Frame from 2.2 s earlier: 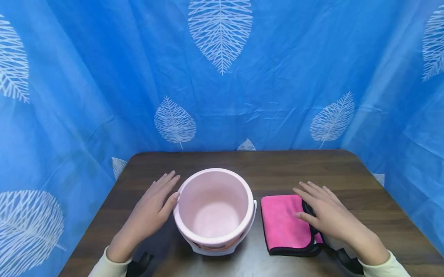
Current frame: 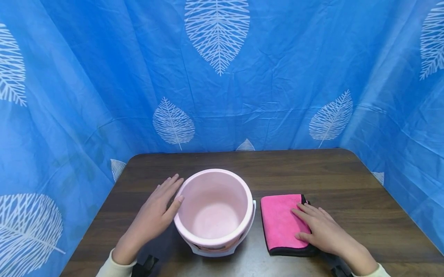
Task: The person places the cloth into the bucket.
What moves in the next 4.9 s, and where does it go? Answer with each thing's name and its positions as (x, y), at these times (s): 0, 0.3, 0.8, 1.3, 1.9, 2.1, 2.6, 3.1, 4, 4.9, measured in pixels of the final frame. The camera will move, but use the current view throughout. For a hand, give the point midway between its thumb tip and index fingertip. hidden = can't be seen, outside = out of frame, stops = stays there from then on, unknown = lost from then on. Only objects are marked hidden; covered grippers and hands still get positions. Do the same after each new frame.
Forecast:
pink cloth with black trim: (287, 224) (287, 224) (287, 224) (288, 225) (289, 226) (289, 225) (289, 224) (288, 222) (287, 214) (286, 211)
right hand: (295, 226) (294, 226) (295, 226) (295, 227) (296, 226) (295, 224) (295, 222) (295, 218) (297, 211) (297, 210)

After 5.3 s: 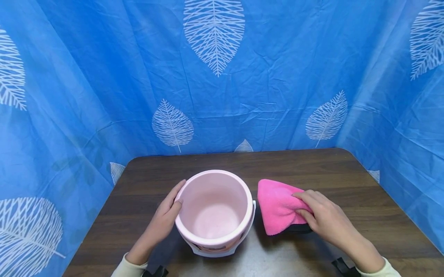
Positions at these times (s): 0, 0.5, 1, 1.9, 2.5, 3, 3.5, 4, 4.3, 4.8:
pink cloth with black trim: (285, 207) (287, 202) (287, 197) (286, 191) (284, 188) (279, 186) (275, 185) (271, 186) (268, 186) (264, 185)
right hand: (296, 206) (300, 202) (301, 198) (298, 188) (298, 186) (298, 183) (292, 182) (289, 181) (287, 181) (281, 179)

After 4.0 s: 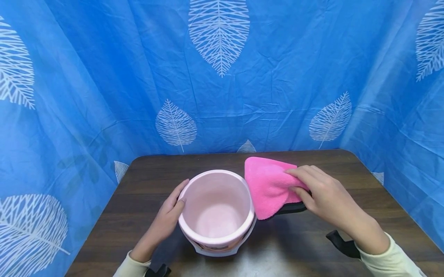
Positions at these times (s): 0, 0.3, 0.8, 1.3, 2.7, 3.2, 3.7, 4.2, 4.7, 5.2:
pink cloth with black trim: (275, 186) (272, 186) (267, 185) (262, 185) (246, 188) (241, 191) (237, 193) (234, 194) (230, 196) (228, 197)
right hand: (293, 181) (290, 181) (285, 180) (279, 178) (261, 180) (253, 182) (249, 183) (244, 184) (238, 185) (236, 186)

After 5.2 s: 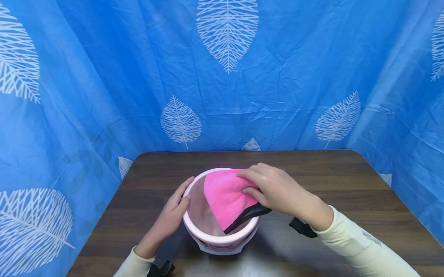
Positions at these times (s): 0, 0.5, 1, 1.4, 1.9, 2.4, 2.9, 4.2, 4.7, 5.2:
pink cloth with black trim: (234, 195) (233, 197) (230, 198) (229, 200) (228, 201) (226, 203) (225, 205) (224, 208) (224, 211) (225, 213)
right hand: (242, 185) (239, 185) (235, 187) (232, 189) (231, 191) (227, 197) (225, 199) (222, 200) (221, 203) (223, 206)

